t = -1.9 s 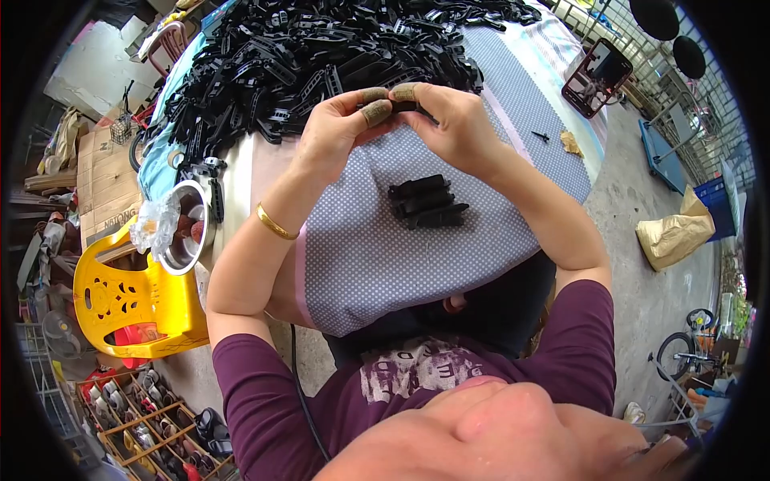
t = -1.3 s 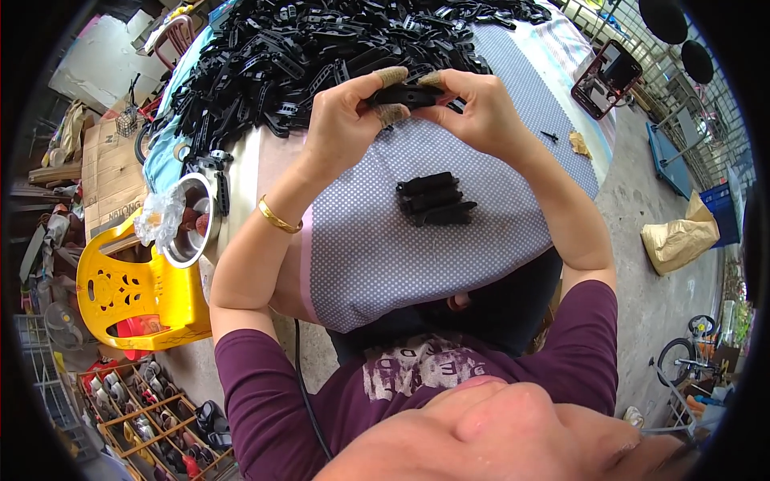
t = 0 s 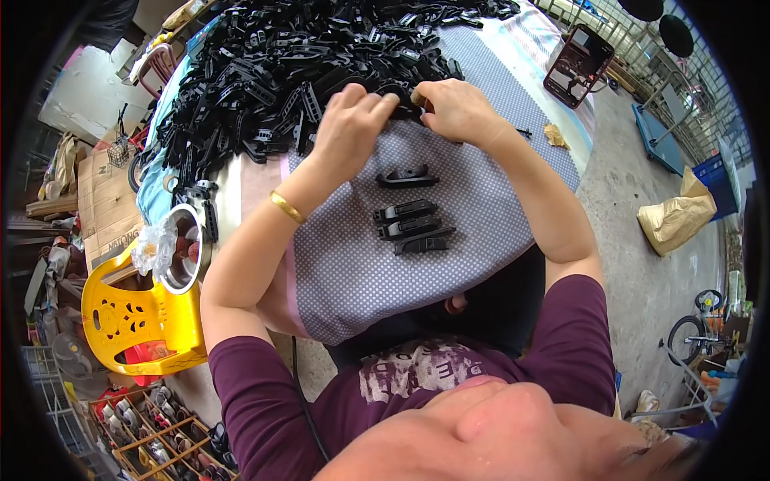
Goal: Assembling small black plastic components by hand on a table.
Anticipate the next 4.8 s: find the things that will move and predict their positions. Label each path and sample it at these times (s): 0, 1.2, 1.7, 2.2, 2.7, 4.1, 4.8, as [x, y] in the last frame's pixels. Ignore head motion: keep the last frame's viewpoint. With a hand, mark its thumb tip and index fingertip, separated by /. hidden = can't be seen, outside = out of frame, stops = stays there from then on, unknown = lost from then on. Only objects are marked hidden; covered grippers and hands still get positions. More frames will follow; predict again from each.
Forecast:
black plastic clip: hidden [363, 130] [364, 130] [404, 185] stops
left hand: [375, 119]/[391, 96] [361, 142]/[366, 114] [368, 146]/[368, 119] [368, 135]/[375, 109] [351, 127]/[359, 116] [346, 103]/[365, 99] [366, 122]/[365, 87]
right hand: [425, 114]/[424, 102] [384, 138]/[377, 110] [386, 127]/[379, 108] [416, 121]/[418, 102] [397, 89]/[390, 80] [382, 115]/[371, 101] [385, 118]/[383, 72]

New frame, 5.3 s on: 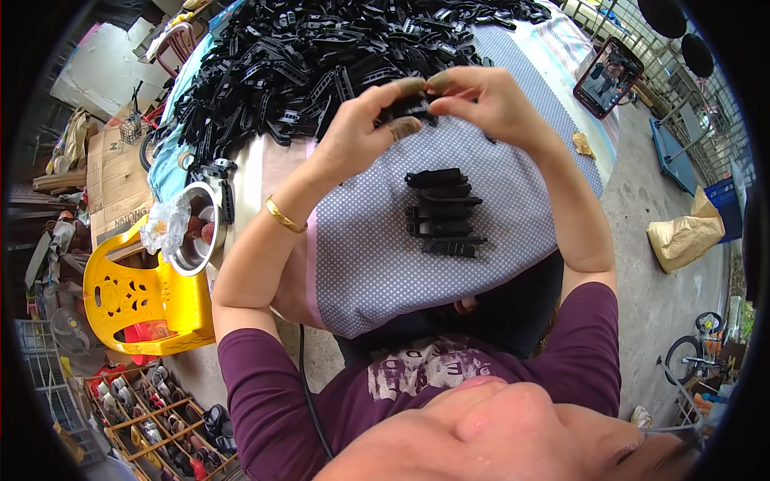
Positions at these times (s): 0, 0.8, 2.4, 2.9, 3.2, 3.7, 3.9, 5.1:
black plastic clip: [407, 108] [455, 149] [455, 149] [455, 149] hidden hidden hidden hidden
black plastic clip: hidden [402, 92] [419, 105] [439, 151] [464, 165] stops
black plastic clip: hidden hidden hidden [480, 130] [439, 120] [425, 127] [411, 110] [420, 103]
left hand: [417, 124]/[419, 88] [392, 99]/[397, 81] [413, 115]/[412, 81] [440, 160]/[446, 142] [420, 116]/[417, 117] [404, 126]/[416, 116] [394, 106]/[406, 101] [409, 118]/[414, 82]
right hand: [435, 105]/[431, 82] [426, 115]/[422, 79] [426, 128]/[416, 97] [470, 114]/[476, 102] [440, 120]/[440, 104] [450, 73]/[454, 53] [445, 63]/[446, 49] [434, 122]/[430, 89]

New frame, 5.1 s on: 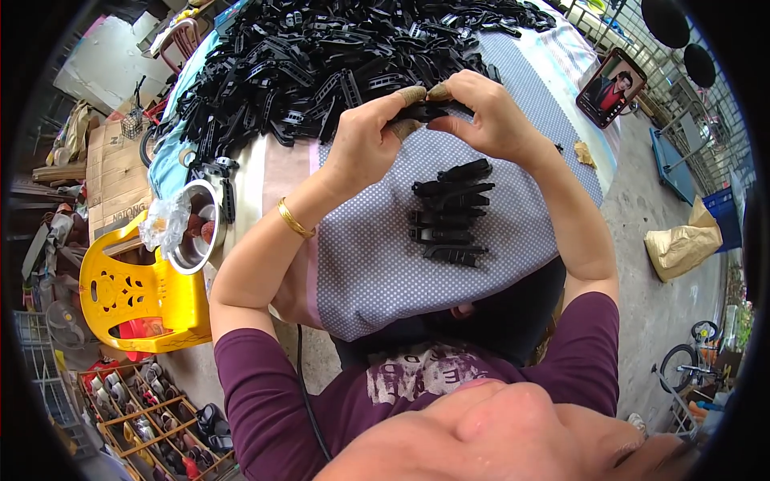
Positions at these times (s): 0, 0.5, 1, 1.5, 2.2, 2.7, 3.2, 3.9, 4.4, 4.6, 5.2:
black plastic clip: [423, 111] [467, 157] stops
black plastic clip: hidden hidden [471, 91] [429, 114] [422, 116] [446, 187] [452, 192] stops
black plastic clip: hidden hidden hidden hidden hidden hidden [461, 112] [401, 132] [407, 112] [409, 116] [441, 155]
left hand: [411, 124]/[418, 89] [453, 148]/[463, 129] [444, 107]/[450, 94] [408, 131]/[424, 116] [415, 133]/[419, 105] [437, 200]/[450, 172] [377, 141]/[385, 131] [392, 98]/[408, 105] [406, 114]/[414, 103] [408, 125]/[414, 102] [434, 170]/[439, 143]
right hand: [435, 128]/[433, 95] [468, 84]/[473, 75] [483, 85]/[479, 62] [433, 130]/[422, 108] [432, 138]/[419, 107] [480, 99]/[480, 86] [460, 104]/[454, 96] [413, 138]/[414, 113] [420, 121]/[417, 104] [424, 113]/[425, 82] [452, 103]/[441, 95]

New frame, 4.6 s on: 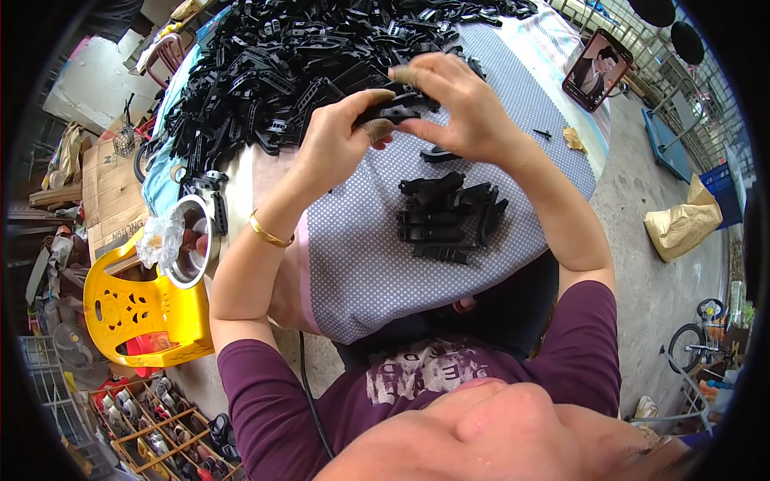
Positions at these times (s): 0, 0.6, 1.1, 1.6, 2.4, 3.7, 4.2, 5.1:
black plastic clip: [389, 114] [426, 151] [434, 171] [434, 171] [434, 171] hidden hidden hidden
black plastic clip: hidden hidden hidden [379, 110] [390, 108] [435, 165] [423, 168] [423, 168]
left hand: [390, 124]/[394, 100] [420, 166]/[423, 139] [368, 129]/[376, 108] [369, 92]/[378, 103] [366, 98]/[374, 107] [418, 171]/[423, 150] [382, 101]/[388, 103] [375, 106]/[394, 107]
right hand: [404, 110]/[402, 79] [433, 97]/[422, 90] [428, 98]/[419, 80] [407, 105]/[398, 61] [402, 118]/[394, 91] [440, 80]/[446, 59] [402, 119]/[388, 85] [421, 98]/[413, 82]

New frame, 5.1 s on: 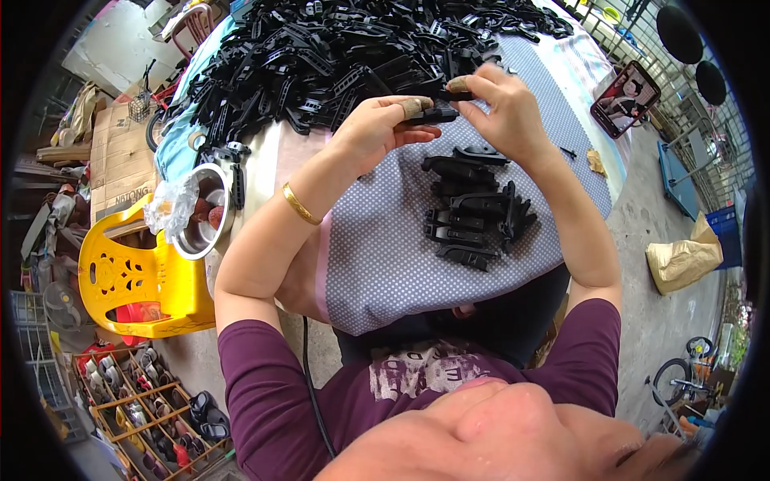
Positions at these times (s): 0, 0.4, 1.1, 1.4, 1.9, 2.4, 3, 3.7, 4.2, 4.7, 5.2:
black plastic clip: [431, 114] [425, 116] [434, 117] [434, 116] [464, 166] [464, 166] [464, 166] [464, 166] [464, 166] hidden hidden
black plastic clip: hidden hidden hidden hidden [517, 78] [450, 93] [427, 110] [433, 109] [448, 127] [448, 174] [448, 174]
black plastic clip: hidden hidden hidden hidden hidden hidden hidden hidden hidden [353, 82] [376, 91]
left hand: [414, 101]/[431, 105] [408, 94]/[429, 105] [432, 127]/[437, 96] [432, 129]/[438, 96] [462, 155]/[465, 143] [442, 122]/[441, 87] [415, 115]/[426, 99] [426, 113]/[428, 92] [444, 140]/[448, 114] [359, 86]/[352, 69] [372, 59]/[393, 69]
right hand: [460, 101]/[455, 84] [449, 117]/[447, 103] [445, 123]/[450, 94] [450, 129]/[445, 113] [511, 87]/[511, 63] [438, 109]/[438, 75] [447, 113]/[438, 95] [443, 113]/[441, 80] [463, 117]/[454, 100] [489, 77]/[495, 69] [490, 96]/[487, 80]

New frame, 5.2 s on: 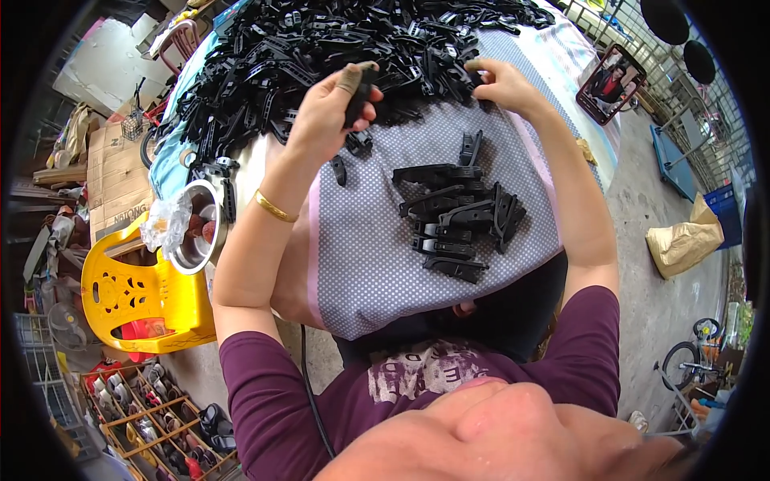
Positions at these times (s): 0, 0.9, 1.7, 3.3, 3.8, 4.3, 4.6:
black plastic clip: [359, 96] [413, 111] [417, 114] [420, 170] stops
black plastic clip: hidden hidden hidden [336, 66] [386, 101] [397, 96] [397, 92]
left hand: [351, 66]/[374, 74] [409, 108]/[416, 105] [414, 126]/[420, 99] [334, 65]/[342, 60] [374, 83]/[388, 92] [395, 105]/[397, 88] [392, 109]/[395, 81]
right hand: [475, 92]/[471, 76] [415, 107]/[412, 90] [435, 129]/[432, 103] [384, 136]/[374, 122] [408, 94]/[399, 67] [403, 114]/[394, 80] [411, 115]/[403, 90]

